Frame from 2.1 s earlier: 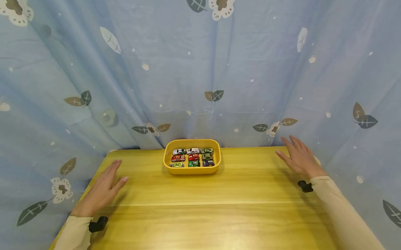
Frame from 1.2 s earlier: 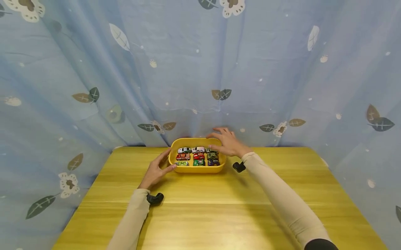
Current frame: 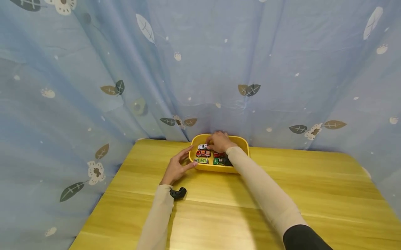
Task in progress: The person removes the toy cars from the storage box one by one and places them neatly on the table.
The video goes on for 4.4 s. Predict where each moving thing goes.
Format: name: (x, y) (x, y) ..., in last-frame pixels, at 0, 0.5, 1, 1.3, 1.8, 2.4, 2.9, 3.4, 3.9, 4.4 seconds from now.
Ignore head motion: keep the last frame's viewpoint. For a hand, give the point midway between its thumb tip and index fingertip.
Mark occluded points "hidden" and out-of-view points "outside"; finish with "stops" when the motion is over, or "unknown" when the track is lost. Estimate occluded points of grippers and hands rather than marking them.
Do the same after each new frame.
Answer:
white and black toy police car: (204, 147) (204, 147) (205, 146) (208, 140) (226, 134) (258, 138) (263, 152) stops
right hand: (204, 146) (205, 147) (205, 145) (209, 140) (228, 133) (259, 138) (264, 149) (264, 152) (263, 153) (250, 137)

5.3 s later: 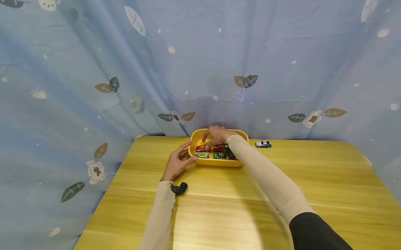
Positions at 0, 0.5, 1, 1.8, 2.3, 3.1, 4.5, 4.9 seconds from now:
long red toy car with white markings: (202, 148) (201, 148) (201, 147) (207, 134) (231, 127) (268, 138) (265, 154) (265, 154)
right hand: (202, 145) (203, 149) (205, 148) (210, 134) (233, 127) (271, 139) (268, 154) (267, 154)

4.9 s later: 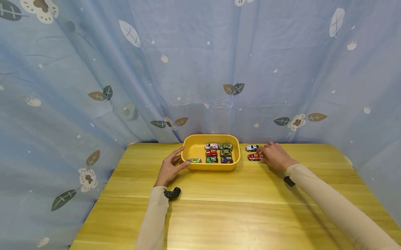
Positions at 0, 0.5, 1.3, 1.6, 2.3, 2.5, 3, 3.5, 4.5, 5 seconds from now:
lime green and blue toy car: (195, 160) (195, 160) (195, 160) (195, 160) (193, 159) (193, 159) (194, 156) (204, 145) (257, 155) (258, 165)
right hand: (257, 157) (244, 138) (198, 157) (197, 158) (197, 159) (198, 159) (196, 158) (205, 145) (259, 155) (260, 164)

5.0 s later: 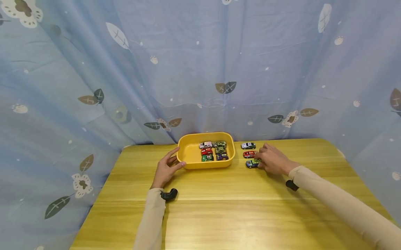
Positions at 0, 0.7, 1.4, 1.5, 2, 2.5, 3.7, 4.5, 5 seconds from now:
white toy car with pink markings: (206, 145) (206, 145) (206, 145) (206, 145) (206, 145) (204, 144) (203, 145) (205, 133) (222, 131)
right hand: (255, 162) (254, 164) (223, 139) (215, 139) (203, 142) (206, 145) (207, 147) (207, 132) (224, 130)

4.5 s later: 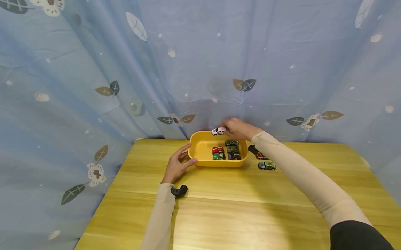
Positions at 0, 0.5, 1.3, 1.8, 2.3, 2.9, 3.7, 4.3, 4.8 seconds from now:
white toy car with pink markings: (219, 131) (238, 130) (281, 143) (284, 145) stops
right hand: (221, 130) (239, 129) (284, 142) (287, 144) (287, 147) (279, 138) (218, 137) (216, 146) (218, 149)

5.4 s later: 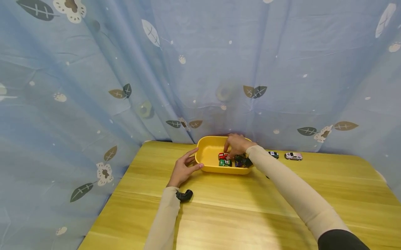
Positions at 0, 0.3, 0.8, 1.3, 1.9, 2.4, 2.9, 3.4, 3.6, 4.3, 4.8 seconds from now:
small bright red toy car: (224, 156) (224, 156) (226, 147) (255, 139) (300, 156) (296, 163) stops
right hand: (223, 156) (223, 156) (226, 147) (254, 139) (297, 156) (295, 162) (294, 164) (295, 161) (286, 151) (231, 160) (226, 162)

